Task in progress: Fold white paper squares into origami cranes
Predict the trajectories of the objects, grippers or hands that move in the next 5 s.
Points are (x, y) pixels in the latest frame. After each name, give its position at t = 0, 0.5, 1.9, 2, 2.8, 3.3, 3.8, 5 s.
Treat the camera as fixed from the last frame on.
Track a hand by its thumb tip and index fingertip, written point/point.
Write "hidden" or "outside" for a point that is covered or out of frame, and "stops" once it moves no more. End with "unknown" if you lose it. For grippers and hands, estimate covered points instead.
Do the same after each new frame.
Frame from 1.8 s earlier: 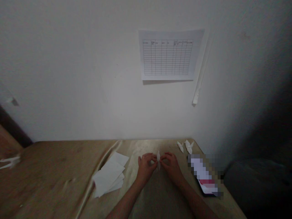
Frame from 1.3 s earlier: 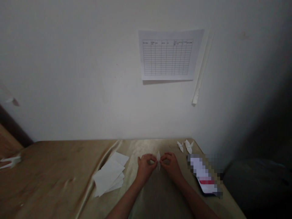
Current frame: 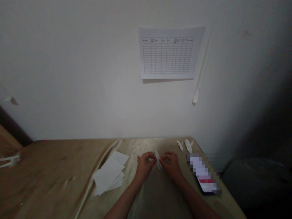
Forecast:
left hand: (156, 160)/(155, 158) (155, 163)/(157, 161) (156, 165)/(157, 155) (156, 164)/(158, 156) (151, 161)/(153, 160) (151, 161)/(153, 159) (149, 162)/(151, 159) (157, 165)/(159, 162)

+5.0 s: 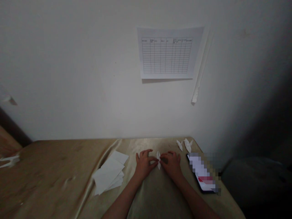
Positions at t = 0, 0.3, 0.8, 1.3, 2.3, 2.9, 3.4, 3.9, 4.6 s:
left hand: (157, 164)/(158, 161) (157, 164)/(158, 162) (157, 163)/(158, 157) (157, 159)/(157, 152) (157, 160)/(158, 157) (158, 156)/(158, 152) (159, 158)/(157, 153) (160, 163)/(157, 152) (162, 171)/(157, 151)
right hand: (162, 161)/(160, 159) (162, 161)/(159, 160) (161, 161)/(159, 162) (161, 161)/(159, 162) (162, 161)/(163, 158) (163, 162)/(163, 158) (166, 157)/(166, 154) stops

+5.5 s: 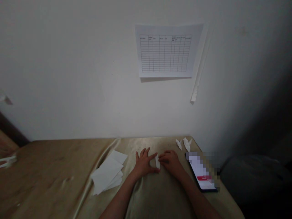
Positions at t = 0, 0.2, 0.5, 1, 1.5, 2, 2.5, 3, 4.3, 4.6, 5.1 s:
left hand: (159, 173)/(157, 154) (156, 170)/(157, 160) (156, 168)/(157, 163) (156, 163)/(156, 163) (156, 164)/(156, 163) (154, 162)/(156, 161) (155, 161)/(156, 161) (155, 161)/(155, 160) (155, 160)/(156, 159) (156, 161)/(157, 158) (156, 162)/(156, 154)

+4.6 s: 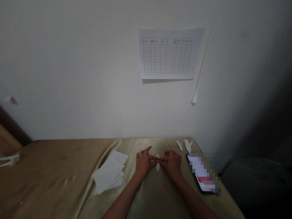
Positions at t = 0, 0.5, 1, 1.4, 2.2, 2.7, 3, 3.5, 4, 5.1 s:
left hand: (157, 162)/(158, 159) (156, 163)/(157, 155) (156, 162)/(157, 156) (155, 163)/(156, 154) (154, 161)/(155, 157) (153, 159)/(154, 154) (154, 159)/(155, 158) (156, 162)/(155, 154) (156, 166)/(157, 161) (156, 163)/(158, 162)

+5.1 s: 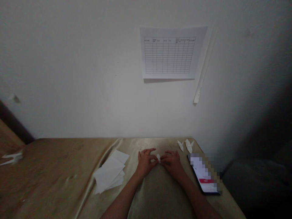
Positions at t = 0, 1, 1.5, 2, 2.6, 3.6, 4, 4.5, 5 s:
left hand: (157, 163)/(158, 162) (157, 162)/(157, 162) (157, 162)/(157, 161) (157, 161)/(157, 160) (157, 161)/(157, 158) (157, 161)/(156, 153) (157, 162)/(158, 160) (158, 162)/(159, 159) (157, 163)/(157, 154)
right hand: (163, 163)/(159, 164) (161, 160)/(160, 161) (161, 159)/(160, 160) (160, 160)/(160, 161) (161, 160)/(160, 158) (161, 160)/(161, 154) (160, 160)/(160, 159) (160, 160)/(160, 158) (161, 160)/(159, 156)

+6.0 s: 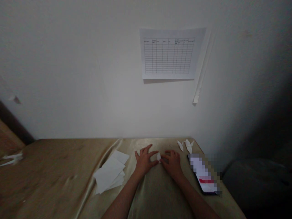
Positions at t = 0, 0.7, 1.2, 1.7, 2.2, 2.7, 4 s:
left hand: (157, 163)/(159, 152) (157, 159)/(157, 152) (156, 158)/(157, 156) (158, 159)/(159, 158) stops

